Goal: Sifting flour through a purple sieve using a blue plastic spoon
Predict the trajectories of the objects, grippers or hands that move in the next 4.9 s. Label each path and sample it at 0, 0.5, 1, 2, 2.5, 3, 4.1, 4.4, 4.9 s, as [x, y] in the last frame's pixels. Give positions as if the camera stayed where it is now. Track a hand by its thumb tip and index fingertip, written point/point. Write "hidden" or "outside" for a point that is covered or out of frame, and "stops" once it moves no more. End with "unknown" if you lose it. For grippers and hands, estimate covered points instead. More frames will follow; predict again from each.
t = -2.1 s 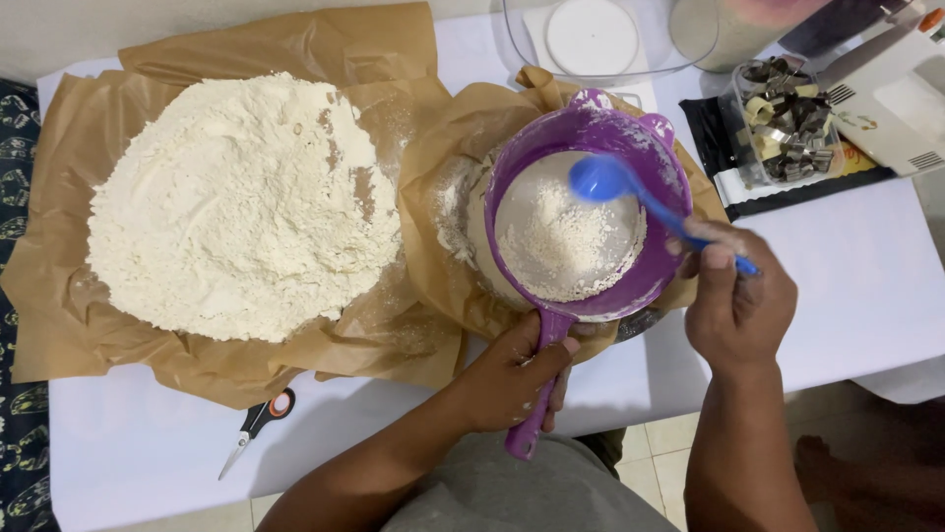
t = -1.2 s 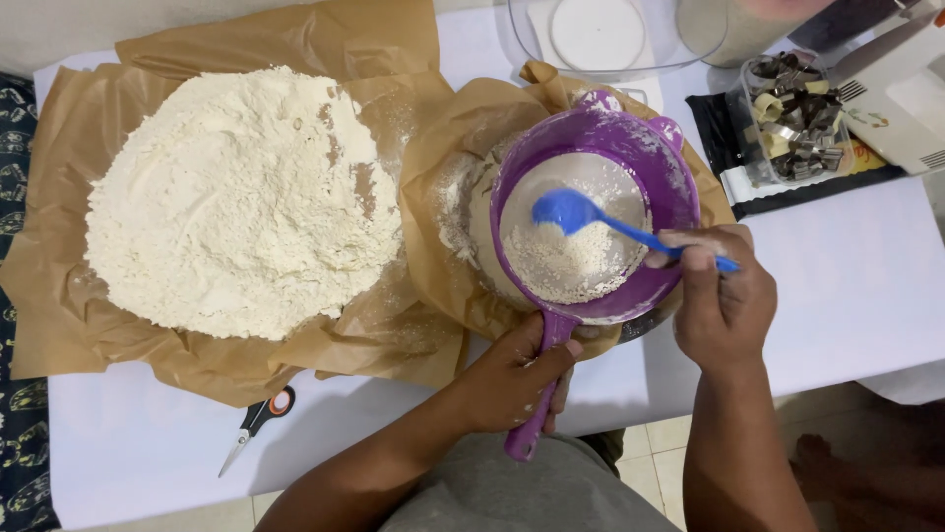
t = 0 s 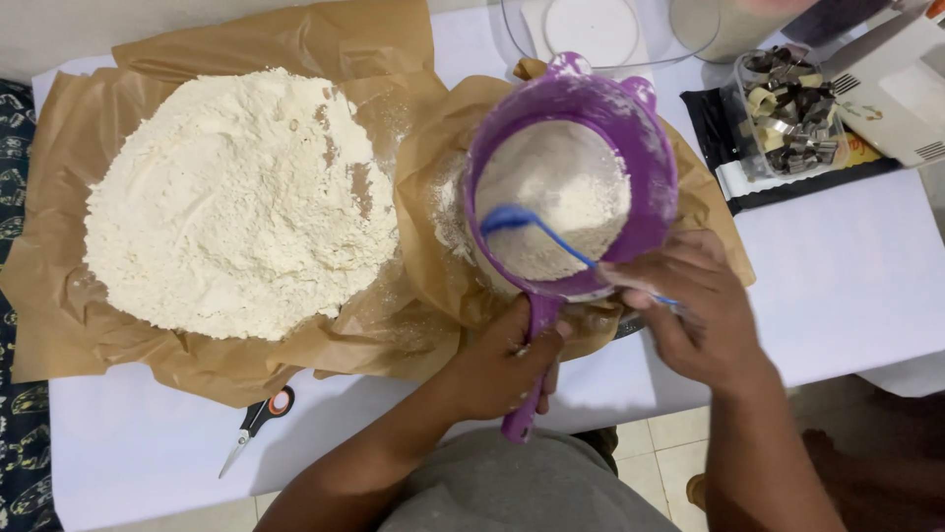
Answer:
purple plastic sieve: [565, 192] [570, 179] [596, 232] [555, 203] [560, 204] [582, 217] [571, 214] [583, 225] [569, 211]
blue plastic spoon: [563, 244] [687, 169] [716, 176] [686, 188] [712, 193] [719, 191] [716, 199] [721, 203] [710, 202]
left hand: [561, 328]/[562, 336] [570, 334]/[554, 345] [582, 346]/[604, 341] [551, 320]/[542, 349] [558, 327]/[550, 343] [557, 328]/[563, 350] [558, 327]/[596, 327] [555, 332]/[589, 340] [548, 325]/[571, 332]
right hand: [629, 290]/[607, 278] [754, 258]/[737, 225] [800, 260]/[774, 227] [762, 254]/[736, 226] [804, 261]/[778, 242] [814, 259]/[786, 235] [814, 264]/[788, 245] [818, 267]/[802, 251] [814, 263]/[782, 248]

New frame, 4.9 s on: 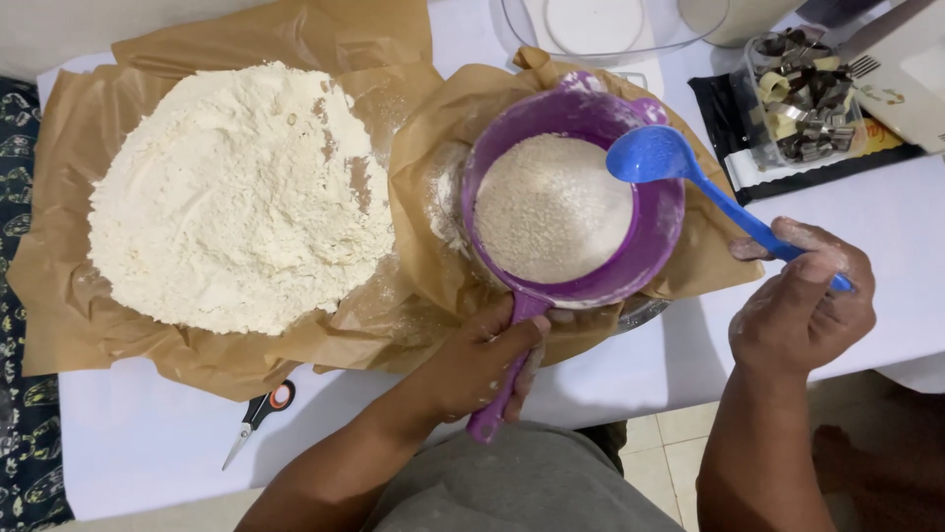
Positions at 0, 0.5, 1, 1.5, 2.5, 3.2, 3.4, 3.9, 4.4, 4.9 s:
purple plastic sieve: [567, 204] [558, 199] [564, 204] [573, 201] [610, 217] [570, 206] [569, 208] [563, 209] [571, 217] [585, 216]
blue plastic spoon: [715, 194] [706, 197] [703, 200] [713, 199] [755, 207] [736, 220] [699, 216] [669, 218] [669, 163] [577, 223]
left hand: [545, 321]/[570, 328] [547, 329]/[529, 349] [546, 333]/[531, 349] [552, 333]/[571, 337] [562, 345]/[600, 342] [574, 346]/[595, 340] [579, 350]/[568, 366] [577, 348]/[568, 349] [575, 346]/[580, 351] [582, 353]/[565, 375]
right hand: [823, 256]/[791, 240] [806, 249]/[773, 230] [805, 253]/[772, 233] [820, 261]/[790, 239] [887, 276]/[846, 251] [871, 249]/[818, 240] [811, 192]/[779, 205] [756, 174]/[731, 195] [744, 185]/[706, 173] [635, 261]/[612, 247]

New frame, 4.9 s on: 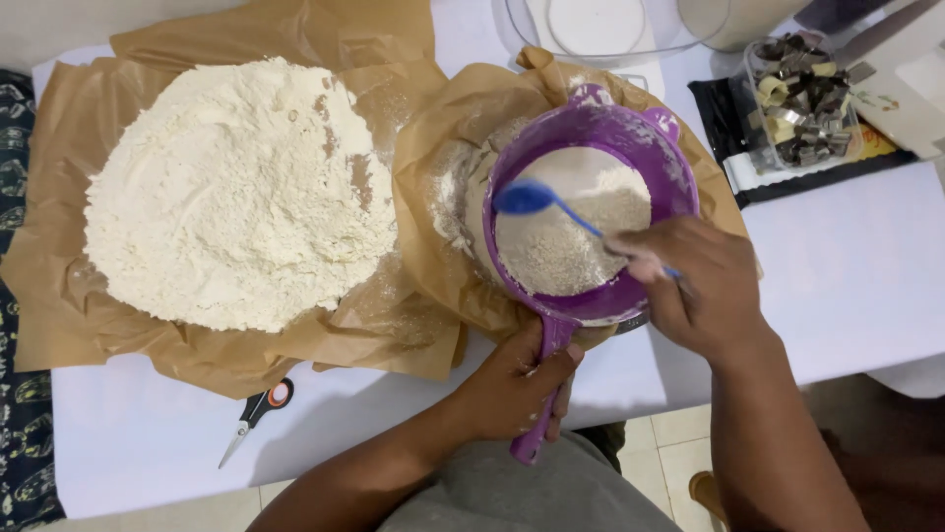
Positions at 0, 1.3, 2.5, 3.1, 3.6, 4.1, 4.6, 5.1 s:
purple plastic sieve: [585, 214] [561, 207] [563, 218] [567, 212] [566, 202] [584, 197] [576, 214] [572, 215]
blue plastic spoon: [577, 220] [636, 167] [583, 232] [671, 146] [812, 123] [822, 141] [782, 159] [730, 185]
left hand: [581, 350]/[565, 373] [567, 333]/[577, 327] [571, 347]/[576, 364] [571, 340]/[571, 346] [567, 335]/[592, 329] [579, 342]/[613, 325] [581, 337]/[595, 351] [578, 343]/[590, 340]
right hand: [636, 258]/[613, 244] [684, 224]/[654, 233] [658, 170]/[616, 213] [762, 228]/[728, 199] [933, 196]/[901, 156] [902, 212]/[872, 237] [858, 207]/[845, 233] [920, 232]/[838, 211]

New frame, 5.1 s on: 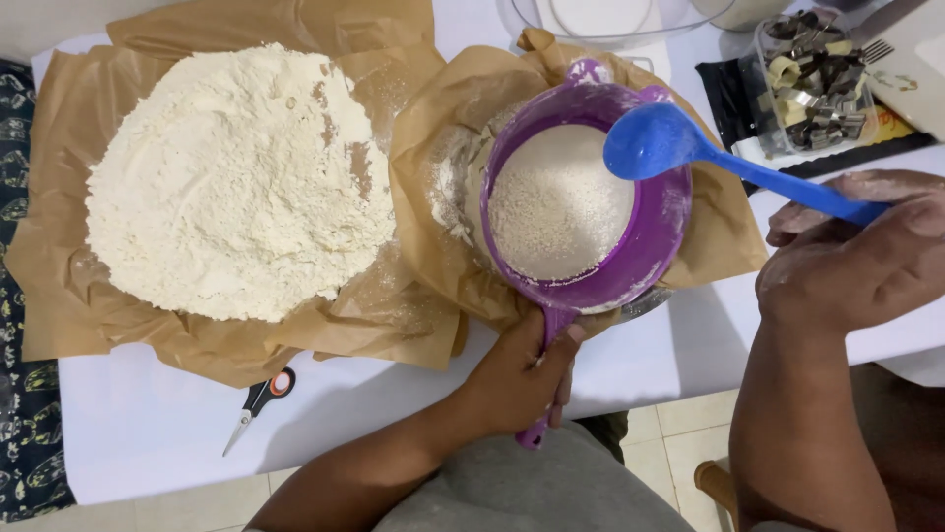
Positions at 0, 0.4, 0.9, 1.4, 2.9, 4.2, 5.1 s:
purple plastic sieve: [577, 201] [582, 197] [588, 213] [577, 192] [581, 201] [587, 218] [615, 174]
blue plastic spoon: [741, 168] [730, 179] [678, 174] [710, 178] [725, 180] [725, 198] [780, 192]
left hand: [582, 330]/[595, 328] [585, 328]/[578, 347] [582, 334]/[574, 352] [577, 326]/[569, 345] [577, 335]/[569, 351] [584, 319]/[614, 315] [576, 330]/[615, 313]
right hand: [941, 214]/[855, 194] [923, 206]/[838, 194] [799, 161]/[741, 173] [862, 173]/[802, 178] [912, 177]/[826, 179] [909, 229]/[824, 218] [941, 236]/[890, 233]

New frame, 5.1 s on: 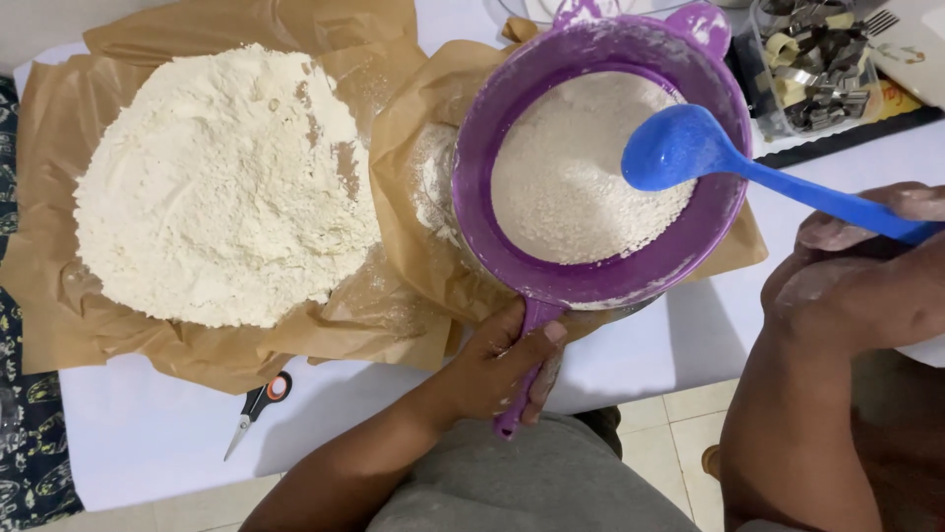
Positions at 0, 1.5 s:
purple plastic sieve: [598, 168] [556, 185]
blue plastic spoon: [771, 179] [661, 201]
left hand: [563, 330]/[604, 310] [569, 328]/[561, 328]
right hand: [938, 220]/[885, 219] [776, 228]/[716, 211]

